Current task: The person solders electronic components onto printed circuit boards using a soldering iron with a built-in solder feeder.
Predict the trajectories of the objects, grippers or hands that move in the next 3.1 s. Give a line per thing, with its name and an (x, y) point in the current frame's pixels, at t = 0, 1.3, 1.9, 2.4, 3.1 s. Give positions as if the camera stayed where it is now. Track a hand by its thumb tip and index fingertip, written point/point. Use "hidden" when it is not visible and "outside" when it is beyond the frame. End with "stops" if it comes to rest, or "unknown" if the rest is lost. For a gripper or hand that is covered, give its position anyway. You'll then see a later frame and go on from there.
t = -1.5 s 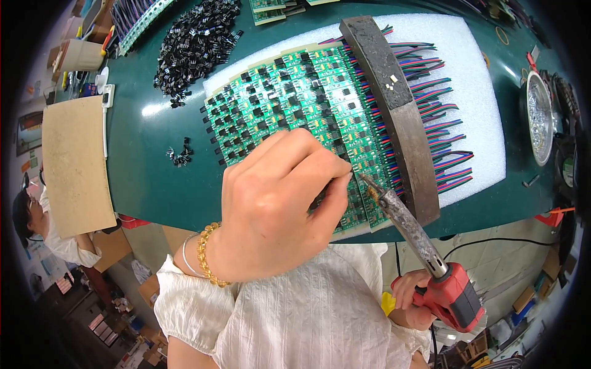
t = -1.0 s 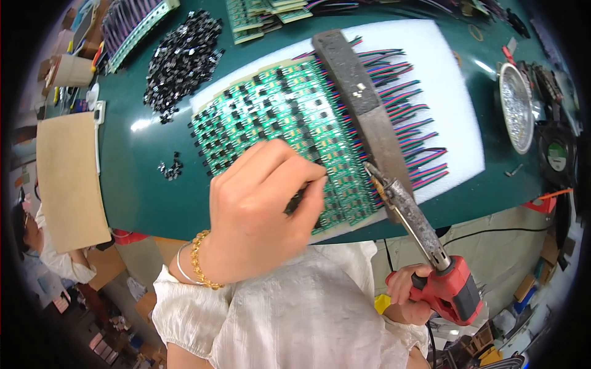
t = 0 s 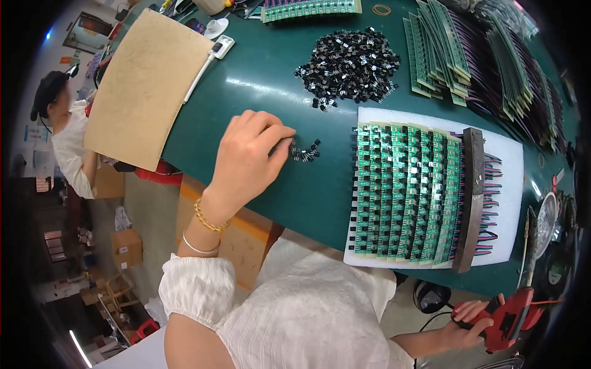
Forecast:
red soldering gun with solder feeder: (517, 303) (497, 308) (491, 305) (485, 301) (480, 301)
small black electronic component: hidden (254, 97) hidden hidden (425, 301)
left hand: (284, 140)/(286, 136) (250, 104)/(249, 99) (309, 108)/(305, 105) (399, 287)/(425, 286) (395, 313)/(426, 304)
right hand: (495, 320)/(505, 293) (467, 328)/(481, 295) unknown

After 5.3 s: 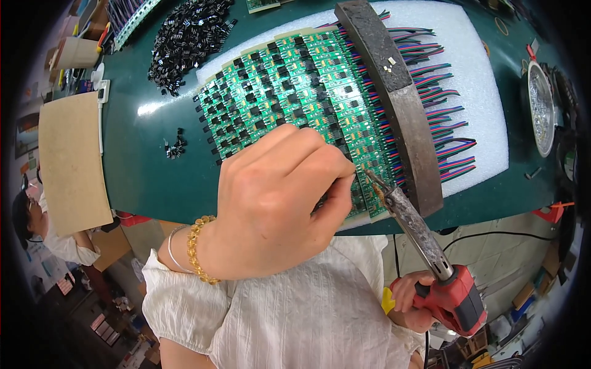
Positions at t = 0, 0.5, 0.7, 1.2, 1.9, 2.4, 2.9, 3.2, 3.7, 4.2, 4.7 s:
red soldering gun with solder feeder: (449, 281) (452, 289) (450, 285) (445, 283) (462, 278) (468, 270) (484, 253) (482, 253) (479, 243) (479, 226) (465, 237)
left hand: (333, 173)/(346, 169) (335, 172)/(349, 168) (332, 173)/(347, 170) (333, 172)/(349, 169) (332, 175)/(345, 170) (328, 172)/(341, 166) (243, 144)/(236, 140) (189, 127)/(185, 126) (302, 251)/(306, 251) (352, 291)/(376, 278) (345, 281)/(365, 267)
right hand: (429, 327)/(428, 273) (431, 329)/(426, 277) (424, 331)/(426, 271) (423, 332)/(419, 281) (435, 324)/(437, 267) (437, 319)/(437, 261) (460, 296)/(461, 241) (452, 296)/(453, 239) (410, 281)/(434, 228) (390, 275)/(418, 239) (381, 276)/(428, 231)

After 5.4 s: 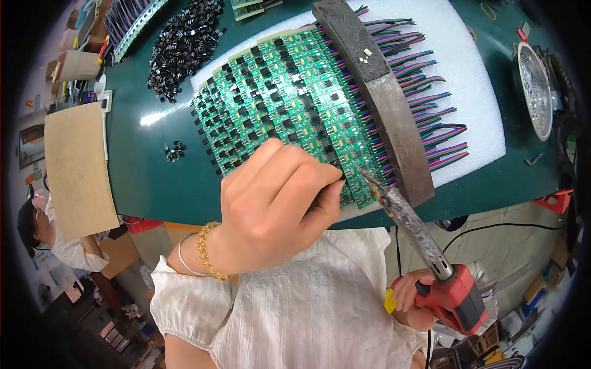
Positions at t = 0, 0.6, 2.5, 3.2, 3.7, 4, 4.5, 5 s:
red soldering gun with solder feeder: (447, 280) (443, 283) (482, 247) (479, 257) (475, 236) (456, 240) (467, 287) (446, 285)
small black electronic component: hidden hidden (167, 148) hidden hidden hidden (347, 190) (347, 185)
left hand: (323, 180)/(328, 178) (315, 178)/(324, 173) (162, 154)/(159, 149) (206, 212)/(202, 201) (355, 273)/(380, 254) (342, 278)/(361, 265) (323, 191)/(337, 185) (319, 191)/(341, 184)
right hand: (419, 303)/(415, 293) (410, 332)/(417, 274) (454, 296)/(452, 235) (418, 295)/(438, 238) (393, 266)/(426, 237) (372, 270)/(401, 233) (424, 326)/(441, 267) (423, 329)/(415, 283)

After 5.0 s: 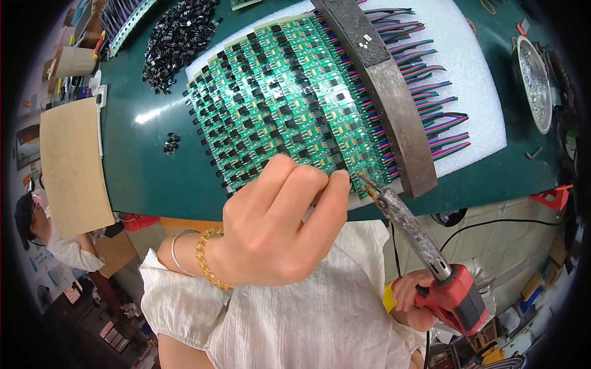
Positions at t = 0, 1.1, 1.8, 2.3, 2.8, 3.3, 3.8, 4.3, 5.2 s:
red soldering gun with solder feeder: (447, 280) (449, 288) (455, 284) (474, 276) (490, 242) (488, 246) (482, 250) (484, 233) (471, 226)
small black electronic component: hidden hidden hidden hidden hidden (179, 137) (156, 133) (215, 170) (380, 256)
right hand: (424, 325)/(416, 278) (405, 309)/(412, 308) (426, 335)/(426, 276) (439, 320)/(442, 262) (456, 291)/(460, 232) (452, 288)/(458, 234) (438, 286)/(456, 234) (404, 254)/(443, 220) (378, 264)/(395, 247)

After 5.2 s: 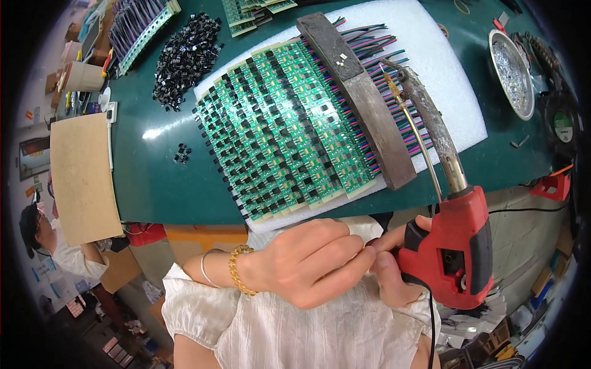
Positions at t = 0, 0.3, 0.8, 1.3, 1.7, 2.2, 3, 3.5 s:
red soldering gun with solder feeder: (459, 214) (469, 226) (461, 285) (440, 282) (446, 289) (443, 286) (449, 282) (472, 275)
small black electronic component: (373, 248) (346, 205) (343, 190) (344, 190) (354, 191) (345, 190) stops
left hand: (348, 263)/(365, 245) (333, 220)/(342, 209) (320, 197)/(331, 188) (321, 199)/(334, 190) (324, 195)/(338, 188) (320, 196)/(336, 188) stops
right hand: (373, 257)/(388, 241) (387, 261)/(397, 242) (435, 326)/(444, 269) (436, 313)/(417, 282) (410, 321)/(416, 290) (421, 328)/(412, 287) (419, 333)/(418, 275) (430, 320)/(439, 261)

